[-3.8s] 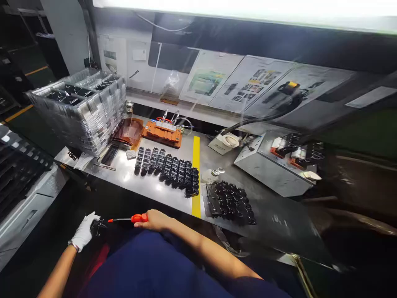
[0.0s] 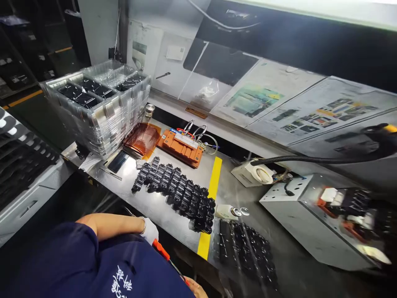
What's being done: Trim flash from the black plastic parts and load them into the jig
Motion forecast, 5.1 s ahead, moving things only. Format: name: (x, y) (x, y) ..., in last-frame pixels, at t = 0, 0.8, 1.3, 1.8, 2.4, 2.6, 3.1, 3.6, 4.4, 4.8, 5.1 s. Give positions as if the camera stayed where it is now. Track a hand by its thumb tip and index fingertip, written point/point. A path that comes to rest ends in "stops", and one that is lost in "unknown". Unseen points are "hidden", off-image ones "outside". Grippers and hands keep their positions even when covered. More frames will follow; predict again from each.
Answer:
red air blow gun: (161, 250) (99, 191) (76, 169) stops
long black plastic part: hidden (141, 182) (139, 178) (143, 175) (150, 161) (150, 161) (138, 173) (139, 173) (182, 162) (185, 165) (185, 165)
right hand: (178, 268)/(176, 280) (138, 162)/(138, 160) (136, 163)/(136, 164) (132, 166)/(130, 163) (141, 177)/(141, 180) (161, 164)/(157, 170) (139, 170)/(142, 164) (139, 176)/(146, 167) (189, 167)/(187, 160) (168, 150)/(159, 151) (152, 159)/(143, 158)

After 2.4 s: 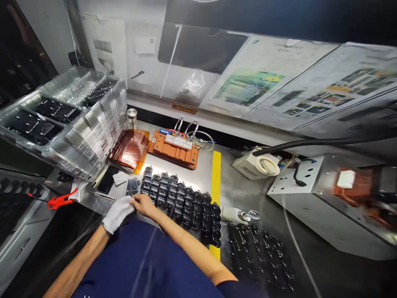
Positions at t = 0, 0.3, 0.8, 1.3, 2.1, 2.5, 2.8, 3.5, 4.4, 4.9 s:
long black plastic part: (132, 190) (132, 190) (127, 197) (127, 196) (176, 168) (180, 170) stops
amber film strip: hidden hidden hidden hidden hidden hidden hidden (130, 156) (155, 176) (180, 169)
left hand: (129, 204)/(129, 198) (110, 211)/(113, 205) (96, 194)/(89, 183) (128, 198)/(129, 197) (140, 161)/(137, 154) (161, 141)/(161, 139) (167, 154)/(169, 150) (129, 160)/(128, 157) (155, 178)/(155, 184) (128, 147)/(129, 150)
right hand: (130, 200)/(131, 202) (150, 183)/(147, 188) (129, 188)/(132, 179) (130, 198)/(136, 184) (184, 173)/(180, 166) (152, 170)/(144, 170) (136, 184)/(127, 182) (141, 169)/(133, 163) (158, 174)/(151, 176) (202, 172)/(200, 177)

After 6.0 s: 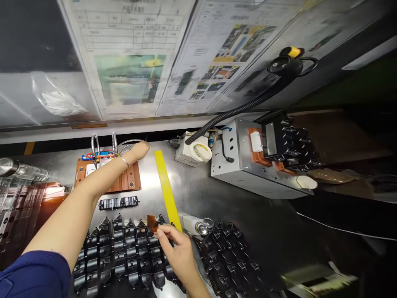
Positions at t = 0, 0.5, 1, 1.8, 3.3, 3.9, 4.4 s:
long black plastic part: (118, 203) (118, 203) (118, 203) (118, 203) (103, 191) (110, 172) (110, 172)
amber film strip: (153, 223) (128, 220) (105, 183) (105, 170) (103, 172) hidden hidden
blue-handled valve lever: hidden hidden (141, 158) (141, 158) (141, 158) (142, 157) (140, 147)
right hand: (159, 229)/(156, 235) (138, 232)/(133, 235) (122, 181)/(123, 182) (122, 172)/(123, 174) (118, 192)/(114, 185) (145, 160)/(147, 157) (144, 147)/(143, 144)

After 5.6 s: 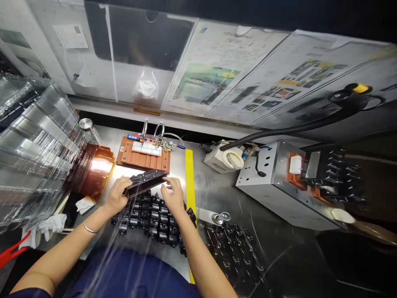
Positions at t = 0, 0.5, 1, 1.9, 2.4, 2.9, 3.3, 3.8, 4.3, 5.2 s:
long black plastic part: (145, 183) (99, 185) (4, 192) (4, 102) stops
amber film strip: hidden hidden hidden hidden hidden (86, 189) (94, 197) (117, 195) (117, 199) (121, 186)
left hand: (126, 190)/(132, 185) (83, 202)/(85, 195) outside (1, 151)/outside (78, 188)/(77, 183) (74, 182)/(73, 185) (99, 208)/(105, 207) (107, 207)/(111, 205) (110, 204)/(112, 205) (125, 194)/(130, 195)
right hand: (164, 185)/(163, 177) (141, 161)/(139, 169) (137, 131)/(137, 138) (137, 134)/(139, 138) (93, 199)/(90, 190) (100, 206)/(92, 201) (96, 205)/(97, 201) (124, 190)/(124, 189) (178, 142)/(178, 149) (125, 195)/(127, 195)

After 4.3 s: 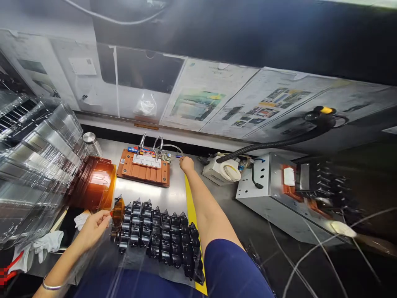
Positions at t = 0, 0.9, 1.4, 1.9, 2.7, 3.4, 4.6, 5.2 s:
amber film strip: (117, 212) (122, 197) (141, 189) (176, 210) (181, 191) (148, 163) stops
left hand: (111, 217)/(113, 219) (127, 206)/(132, 207) (86, 180)/(88, 181) (96, 183)/(93, 175) (181, 170)/(183, 172) (135, 164)/(134, 164) (134, 162)/(134, 162) (132, 163)/(133, 162)
right hand: (176, 154)/(176, 161) (127, 207)/(128, 207) (160, 194)/(162, 197) (188, 223)/(186, 223) (187, 209)/(180, 208) (161, 169)/(162, 169) (160, 168)/(162, 170) (190, 228)/(195, 227)

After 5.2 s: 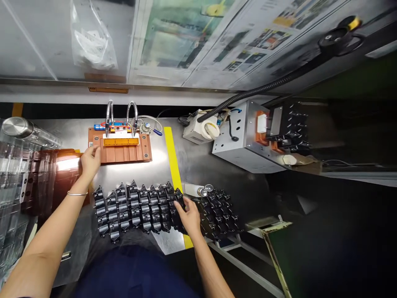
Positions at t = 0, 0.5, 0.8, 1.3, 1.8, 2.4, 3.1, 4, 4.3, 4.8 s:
long black plastic part: (181, 207) hidden hidden hidden hidden (184, 211) (123, 146) stops
blue-handled valve lever: (158, 132) (158, 132) (158, 132) (158, 132) (158, 132) (158, 132) (158, 132) (158, 123) (159, 128) (159, 127)
left hand: (102, 148)/(104, 146) (104, 144)/(104, 148) (106, 142)/(104, 147) (107, 142)/(104, 147) (107, 144)/(105, 145) (107, 165)/(106, 166) (115, 155)/(119, 150) (116, 154)/(122, 144) stops
right hand: (178, 199)/(182, 195) (140, 143)/(141, 146) (140, 143)/(141, 146) (140, 143)/(141, 146) (140, 143)/(141, 146) (183, 213)/(183, 207) (131, 155)/(128, 149) (160, 126)/(160, 122) (159, 132)/(162, 129) (162, 127)/(160, 125)

